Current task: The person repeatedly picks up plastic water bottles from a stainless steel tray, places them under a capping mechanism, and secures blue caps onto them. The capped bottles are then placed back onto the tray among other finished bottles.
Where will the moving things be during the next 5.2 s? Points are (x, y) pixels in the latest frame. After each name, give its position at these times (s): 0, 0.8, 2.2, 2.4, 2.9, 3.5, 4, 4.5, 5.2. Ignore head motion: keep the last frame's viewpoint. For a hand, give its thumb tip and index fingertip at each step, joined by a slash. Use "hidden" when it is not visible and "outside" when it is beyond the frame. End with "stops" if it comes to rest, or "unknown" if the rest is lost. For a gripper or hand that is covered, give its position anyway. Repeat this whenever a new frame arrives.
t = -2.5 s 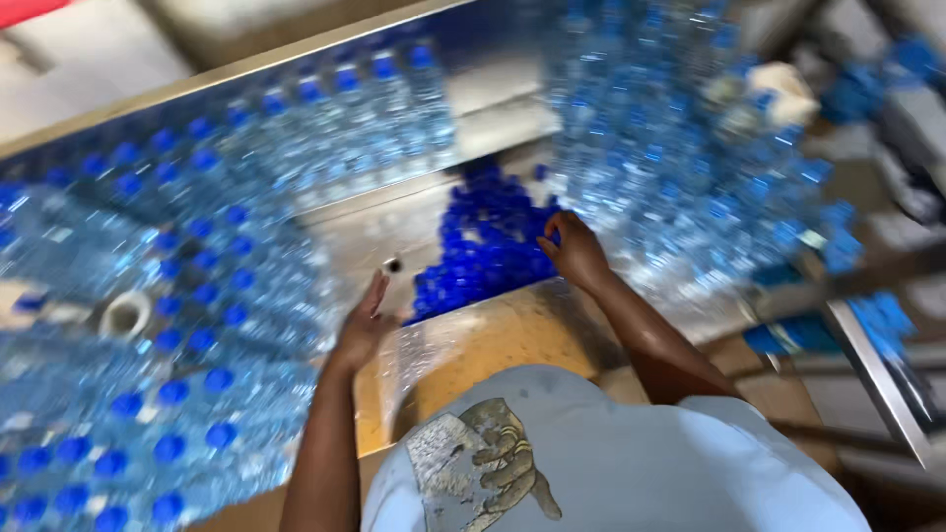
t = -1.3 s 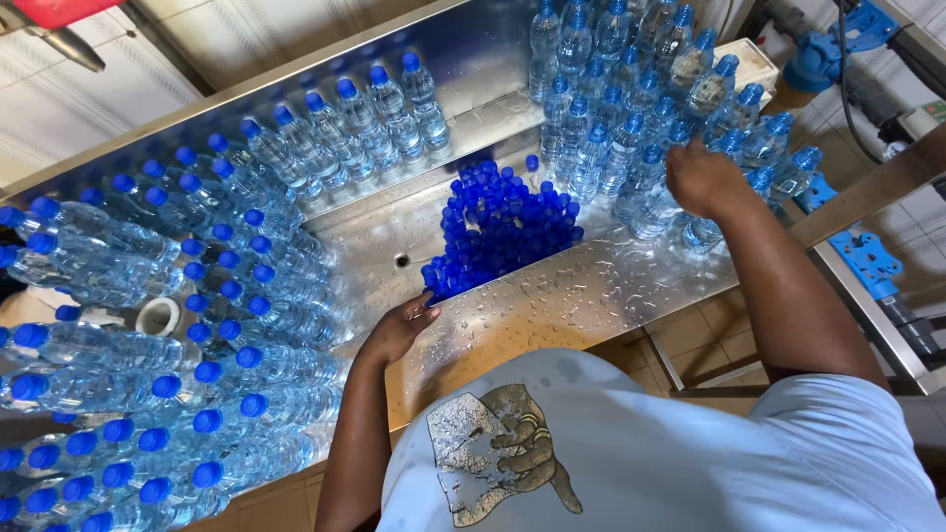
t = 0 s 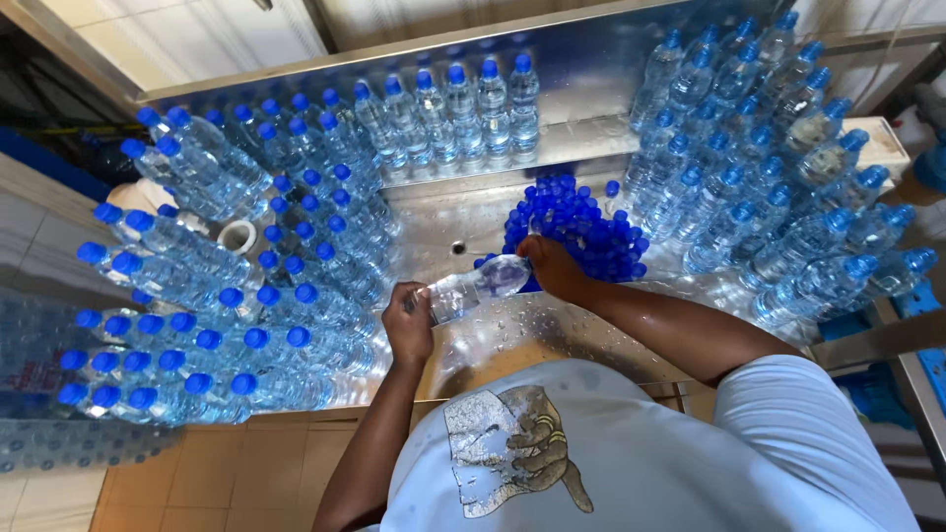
clear water bottle: (476, 288) (390, 140) (386, 155) stops
clear water bottle: hidden hidden (672, 193) (673, 203) (596, 224) (466, 271) (459, 291) (425, 178) (421, 157)
blue bottle cap: hidden hidden hidden hidden hidden (509, 231) (466, 192) (424, 154) (406, 120)
left hand: (430, 290)/(430, 288) (453, 346)/(413, 299) (435, 322)/(403, 301) (432, 330)/(399, 305) (469, 249)/(490, 261) (417, 278)/(430, 290) (426, 274)/(437, 294) (400, 198)/(419, 210) (422, 189)/(429, 184)
right hand: (527, 239)/(516, 254) (373, 128)/(386, 112) (671, 170)/(689, 160) (667, 174)/(683, 165) (612, 220)/(606, 207) (508, 233)/(522, 233) (494, 276)/(506, 259) (411, 160)/(423, 149) (491, 274)/(503, 260)

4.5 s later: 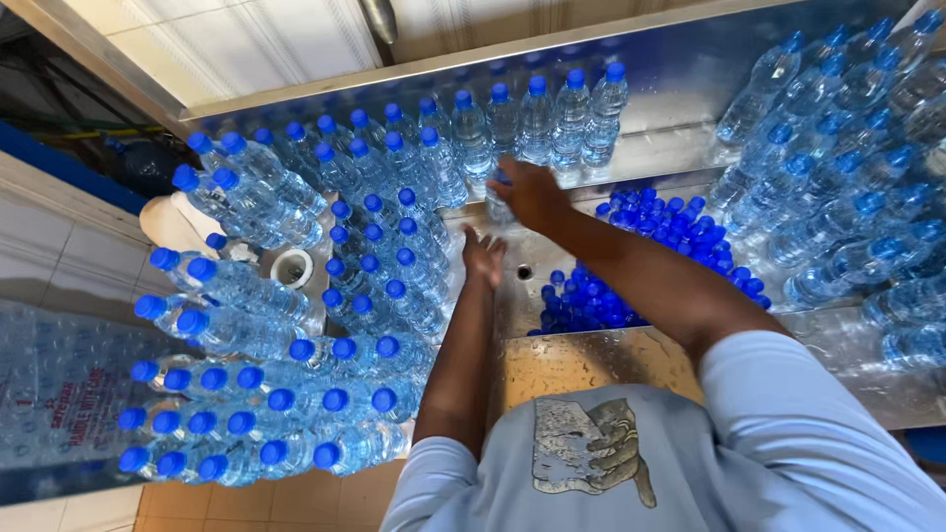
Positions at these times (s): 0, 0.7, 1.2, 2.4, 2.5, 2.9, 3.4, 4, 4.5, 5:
clear water bottle: (501, 202) (486, 171) stops
clear water bottle: hidden hidden hidden (607, 297) (604, 310) (583, 315) (559, 227) (526, 170) (511, 166) (518, 161)
blue bottle cap: (503, 176) (476, 133) stops
blue bottle cap: hidden hidden hidden hidden hidden hidden hidden (524, 133) (506, 128) (514, 121)
left hand: (461, 219)/(475, 228) (482, 206)/(486, 199) (569, 286)/(571, 269) (539, 285)/(540, 297) (545, 294)/(546, 306) (525, 293)/(532, 309) (537, 262)/(488, 231) (540, 264)/(514, 263) (534, 272)/(512, 266) (530, 261)/(508, 257)
right hand: (487, 183)/(498, 169) (552, 296)/(563, 280) (752, 251)/(755, 246) (643, 267)/(662, 271) (640, 283)/(638, 279) (625, 310)/(634, 285) (598, 163)/(600, 181) (503, 141)/(528, 127) (520, 187)/(519, 186) (574, 272)/(572, 258)

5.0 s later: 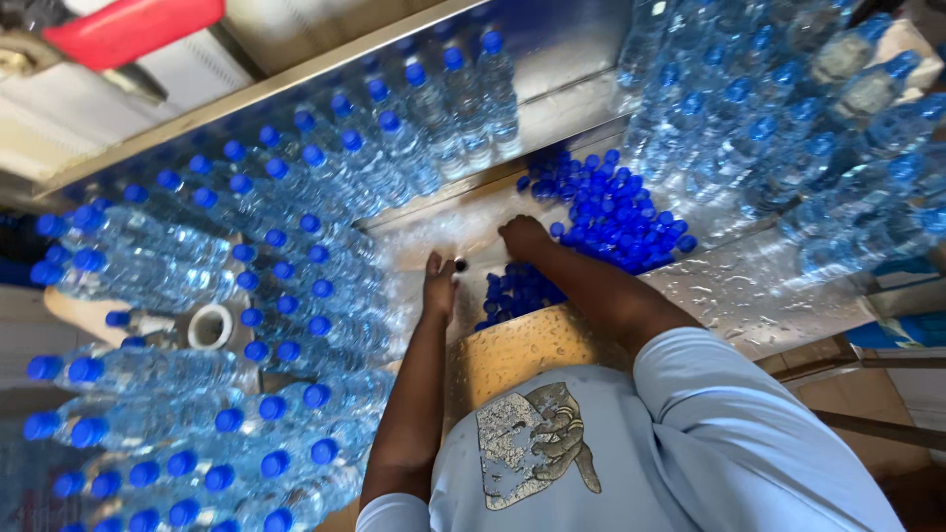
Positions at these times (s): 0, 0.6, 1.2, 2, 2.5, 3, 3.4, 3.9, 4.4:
clear water bottle: hidden (672, 119) (564, 249) (513, 296) (490, 268) (448, 143) (438, 139) stops
blue bottle cap: hidden hidden hidden hidden (551, 229) (436, 114) (421, 98) stops
left hand: (452, 253)/(432, 252) (482, 248)/(462, 242) (481, 235)/(494, 238) (450, 281)/(457, 293) (429, 271)/(433, 262) (476, 288)/(427, 275) (474, 287)/(430, 277) (484, 283)/(444, 271) (485, 279)/(462, 261)
right hand: (505, 248)/(500, 234) (663, 89)/(670, 79) (607, 206)/(590, 216) (547, 263)/(543, 239) (592, 225)/(526, 230) (445, 173)/(468, 126) (479, 155)/(481, 130) (525, 172)/(527, 163) (621, 62)/(627, 48)

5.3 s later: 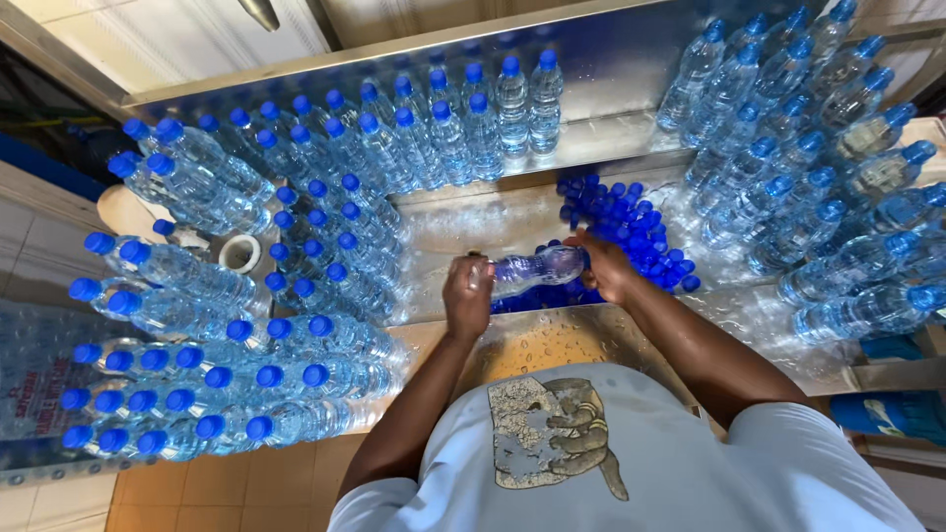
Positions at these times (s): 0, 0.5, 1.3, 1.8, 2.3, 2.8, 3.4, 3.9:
clear water bottle: (532, 270) (515, 274) (551, 211) (534, 132) (519, 131) stops
clear water bottle: hidden hidden hidden hidden hidden hidden (876, 295) (798, 318)
blue bottle cap: hidden hidden (590, 177) (532, 94) (518, 88) stops
left hand: (494, 266)/(490, 263) (458, 259)/(461, 263) (495, 257)/(485, 233) (511, 315)/(487, 292) (515, 270)/(539, 284) (561, 259)/(559, 260) (587, 254)/(588, 252) (580, 256)/(584, 257)
right hand: (581, 229)/(562, 241) (570, 236)/(557, 235) (526, 229)/(544, 231) (523, 173)/(542, 133) (525, 293)/(508, 274) (633, 256)/(628, 252) (896, 257)/(930, 262) (813, 294)/(820, 279)

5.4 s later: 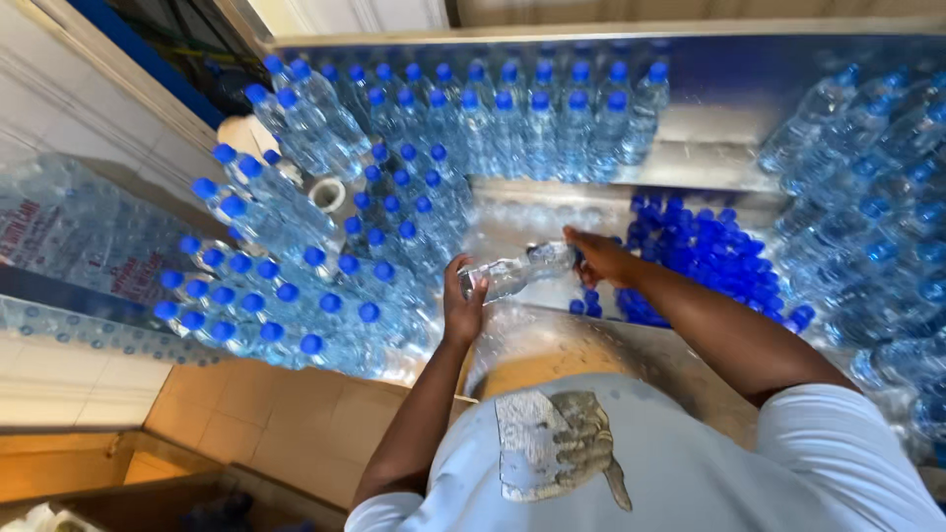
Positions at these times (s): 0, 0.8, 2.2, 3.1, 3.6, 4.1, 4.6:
clear water bottle: (520, 270) (480, 182) stops
clear water bottle: hidden hidden (803, 296) (570, 304) (542, 291) (483, 237) (470, 215)
blue bottle cap: hidden hidden hidden hidden (599, 277) (482, 194) (458, 185)
left hand: (484, 277)/(466, 255) (505, 301)/(502, 286) (623, 297)/(625, 288) (527, 289)/(522, 307) (492, 288)/(496, 288) (491, 283)/(470, 268) (490, 282)/(485, 271)
right hand: (566, 229)/(564, 249) (481, 172)/(493, 145) (832, 261)/(836, 247) (632, 269)/(628, 271) (611, 265)/(609, 281) (476, 202)/(486, 187) (541, 225)/(558, 201)

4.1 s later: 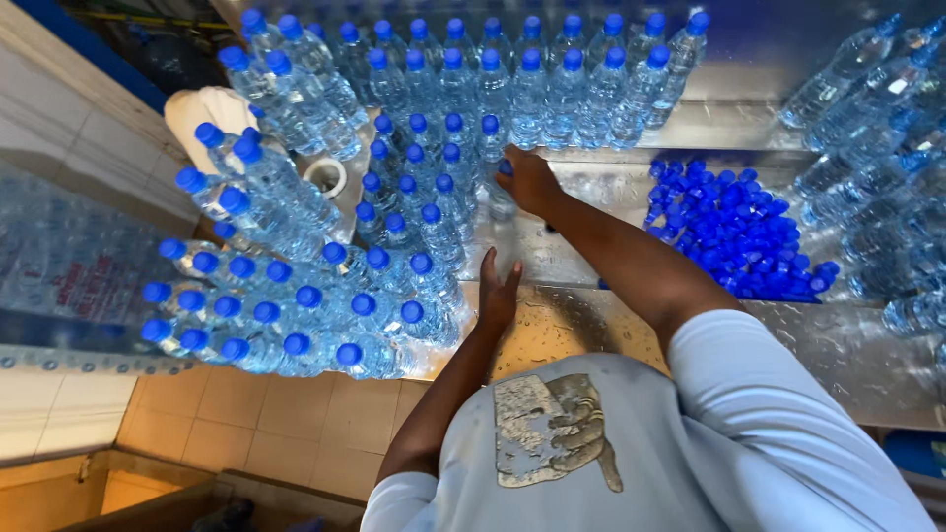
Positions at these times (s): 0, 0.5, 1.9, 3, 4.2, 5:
clear water bottle: (504, 214) (486, 187) stops
clear water bottle: hidden hidden (773, 286) (574, 267) (473, 211) (473, 211)
blue bottle cap: (506, 167) (479, 154) stops
blue bottle cap: hidden hidden (897, 284) hidden (460, 179) (460, 179)
left hand: (520, 263)/(492, 248) (516, 262)/(505, 250) (629, 241)/(641, 255) (520, 257)/(523, 265) (533, 245)/(520, 237) (633, 244)/(619, 232)
right hand: (495, 176)/(504, 158) (555, 196)/(571, 169) (872, 265)/(871, 247) (633, 230)/(646, 247) (582, 279)/(590, 276) (885, 222)/(897, 214)

